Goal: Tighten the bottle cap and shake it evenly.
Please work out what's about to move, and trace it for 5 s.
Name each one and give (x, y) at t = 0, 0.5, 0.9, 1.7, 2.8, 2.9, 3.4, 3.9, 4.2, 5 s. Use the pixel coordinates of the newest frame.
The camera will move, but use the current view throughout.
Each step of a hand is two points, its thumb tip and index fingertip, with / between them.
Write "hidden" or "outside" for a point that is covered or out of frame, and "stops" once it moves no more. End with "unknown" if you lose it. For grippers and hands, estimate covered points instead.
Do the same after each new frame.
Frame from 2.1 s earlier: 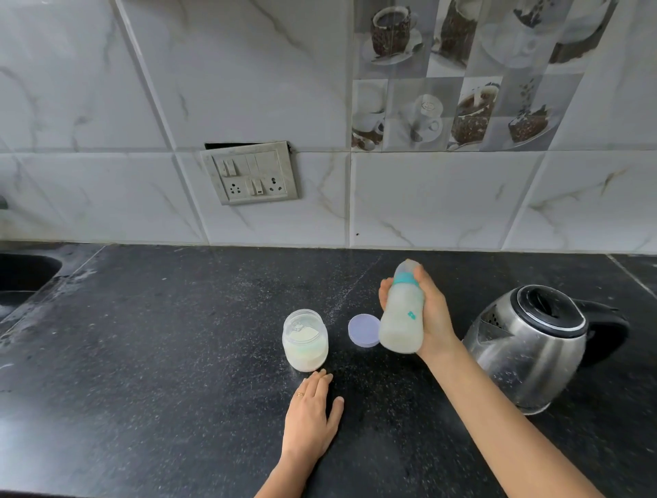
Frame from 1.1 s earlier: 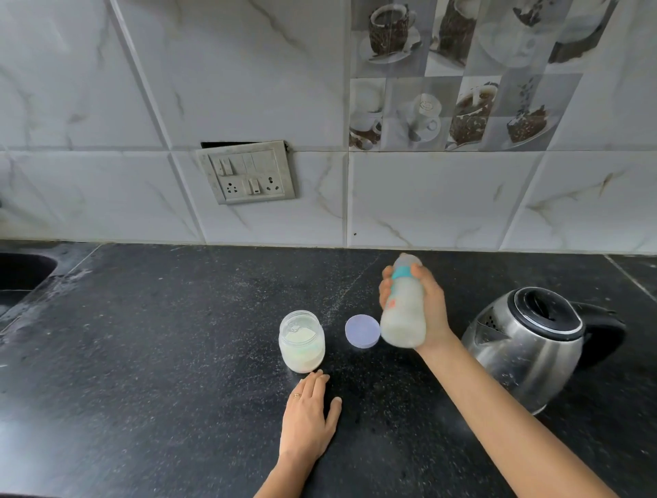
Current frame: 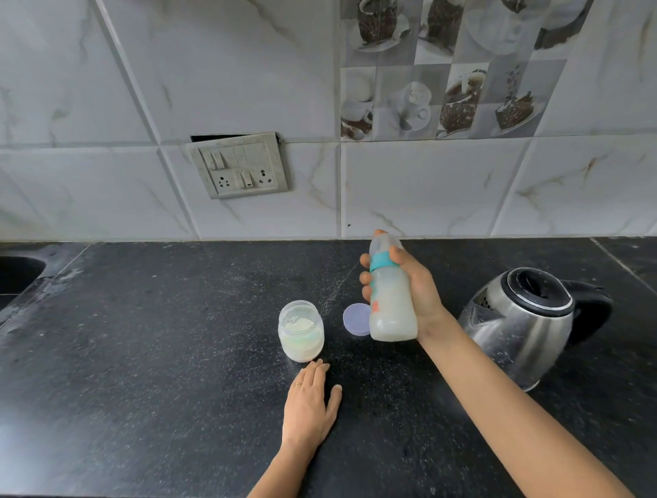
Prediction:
baby bottle with teal collar: (390, 291) (380, 274) (375, 272) (382, 281) (390, 278) (393, 267) (385, 277) (390, 269) (393, 261) (401, 266)
right hand: (382, 249)/(368, 238) (385, 233)/(372, 242) (383, 239)/(377, 251) (372, 239)/(348, 238) (388, 239)/(364, 237) (399, 236)/(376, 239) (394, 229)/(373, 233) (404, 228)/(380, 224) (402, 222)/(374, 226) (408, 234)/(374, 230)

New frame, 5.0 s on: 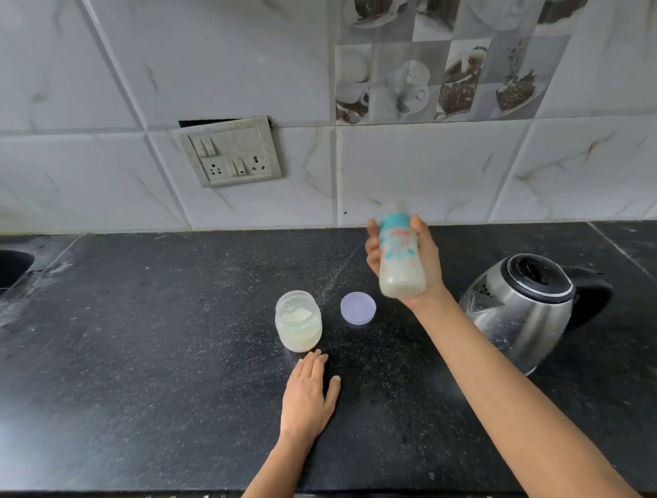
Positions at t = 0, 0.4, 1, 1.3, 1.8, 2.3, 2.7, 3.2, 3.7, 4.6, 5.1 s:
baby bottle with teal collar: (400, 254) (395, 271) (396, 262) (391, 257) (384, 260) (395, 249) (393, 257) (395, 253) (407, 262) (392, 259) (396, 271)
right hand: (407, 220)/(372, 217) (392, 234)/(376, 213) (403, 227)/(372, 221) (411, 222)/(379, 222) (392, 220)/(364, 215) (408, 204)/(377, 213) (398, 218)/(366, 225) (405, 214)/(374, 224) (409, 224)/(378, 230) (413, 211)/(378, 221) (383, 234)/(370, 203)

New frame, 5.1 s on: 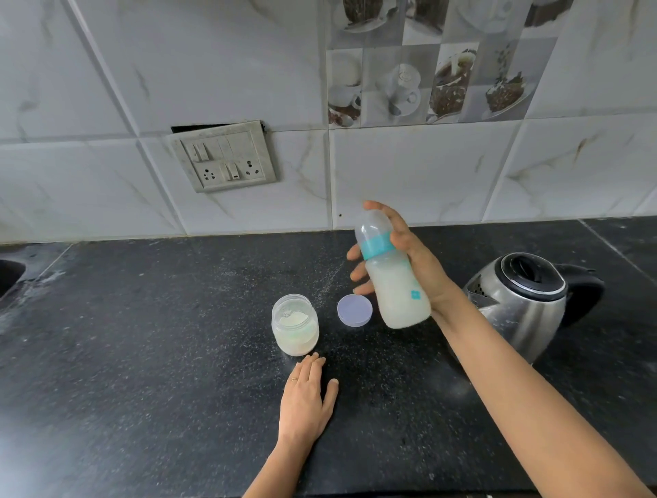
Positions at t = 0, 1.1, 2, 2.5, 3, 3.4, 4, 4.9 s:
baby bottle with teal collar: (391, 273) (393, 264) (382, 270) (374, 274) (377, 291) (369, 268) stops
right hand: (378, 237)/(364, 207) (387, 222)/(363, 212) (380, 236)/(355, 227) (376, 245)/(355, 228) (371, 255)/(355, 229) (369, 238)/(350, 222) (375, 233)/(358, 213) (372, 230)/(357, 213)

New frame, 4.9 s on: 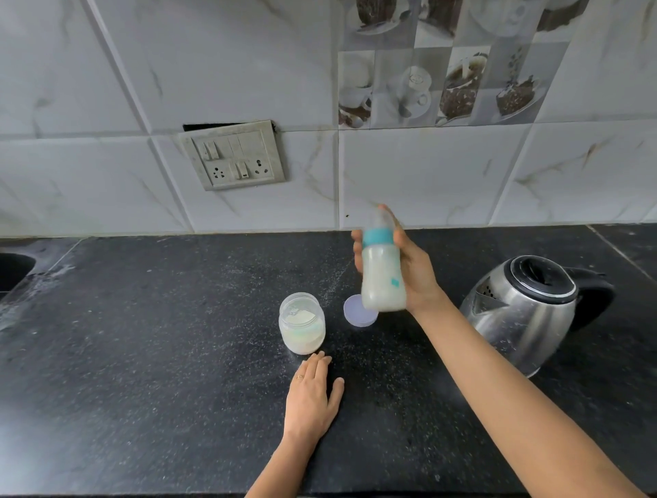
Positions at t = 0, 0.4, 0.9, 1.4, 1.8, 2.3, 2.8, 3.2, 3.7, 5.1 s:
baby bottle with teal collar: (382, 265) (382, 258) (392, 281) (383, 278) (377, 269) (375, 269) (387, 267) (387, 273) (388, 272) (405, 278)
right hand: (384, 229)/(369, 212) (397, 225)/(388, 211) (389, 246)/(369, 223) (383, 241)/(362, 241) (385, 245)/(375, 252) (382, 243)/(375, 247) (386, 251)/(397, 228) (396, 251)/(387, 253) (389, 239)/(373, 239) (407, 242)/(380, 229)

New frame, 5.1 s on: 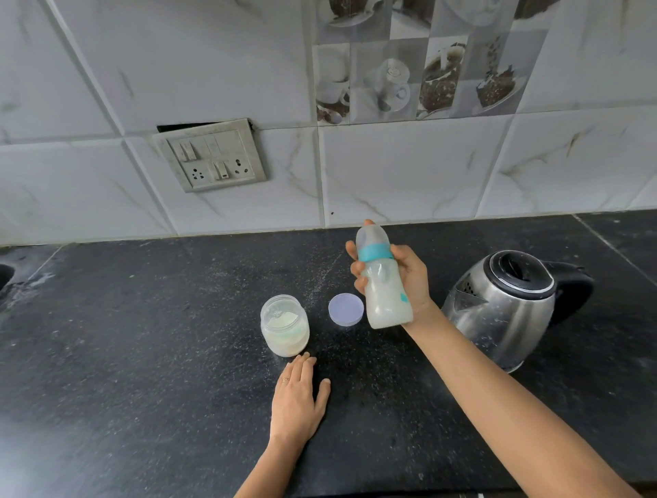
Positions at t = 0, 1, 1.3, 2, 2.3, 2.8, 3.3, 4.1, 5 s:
baby bottle with teal collar: (382, 279) (377, 272) (376, 270) (374, 272) (373, 269) (372, 266) (377, 262) (383, 269) (392, 260)
right hand: (382, 242)/(356, 229) (374, 239)/(341, 239) (377, 234)/(348, 239) (372, 235)/(344, 235) (370, 231)/(342, 228) (382, 224)/(369, 226) (392, 224)/(375, 233) (386, 232)/(357, 238) (398, 224)/(371, 231)

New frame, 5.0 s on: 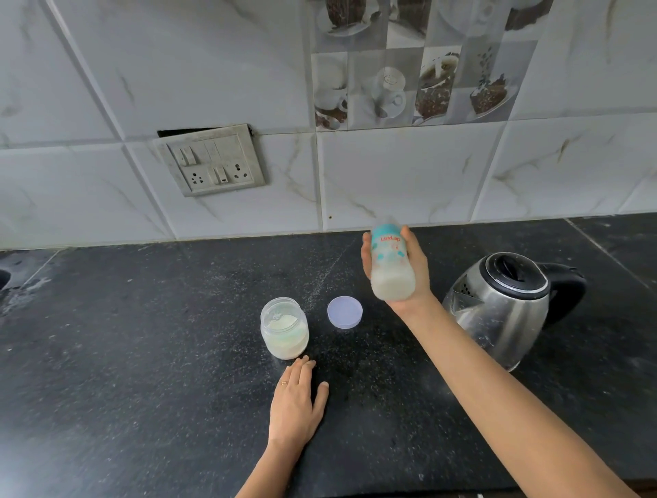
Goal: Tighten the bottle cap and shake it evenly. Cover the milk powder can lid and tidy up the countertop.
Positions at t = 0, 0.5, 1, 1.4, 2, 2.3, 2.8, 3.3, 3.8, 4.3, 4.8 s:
baby bottle with teal collar: (390, 261) (385, 274) (382, 265) (385, 283) (378, 268) (378, 264) (372, 303) (374, 327) stops
round lavender lid: (345, 312) (345, 312) (345, 312) (345, 312) (345, 312) (345, 312) (345, 312) (345, 312) (345, 312) (345, 312) (346, 288)
left hand: (324, 382)/(313, 364) (323, 381)/(313, 362) (323, 382)/(313, 363) (323, 381)/(313, 362) (323, 380)/(313, 361) (322, 379)/(312, 361) (322, 382)/(312, 364) (322, 381)/(312, 364) (318, 378)/(301, 360) (306, 344)/(254, 324) (306, 335)/(268, 312)
right hand: (396, 226)/(369, 232) (384, 240)/(355, 235) (382, 228)/(357, 237) (376, 246)/(350, 238) (385, 229)/(362, 245) (379, 239)/(366, 218) (371, 307)/(364, 266) (379, 334)/(370, 300) (366, 282)/(364, 270) (358, 319)/(340, 281) (356, 306)/(338, 267)

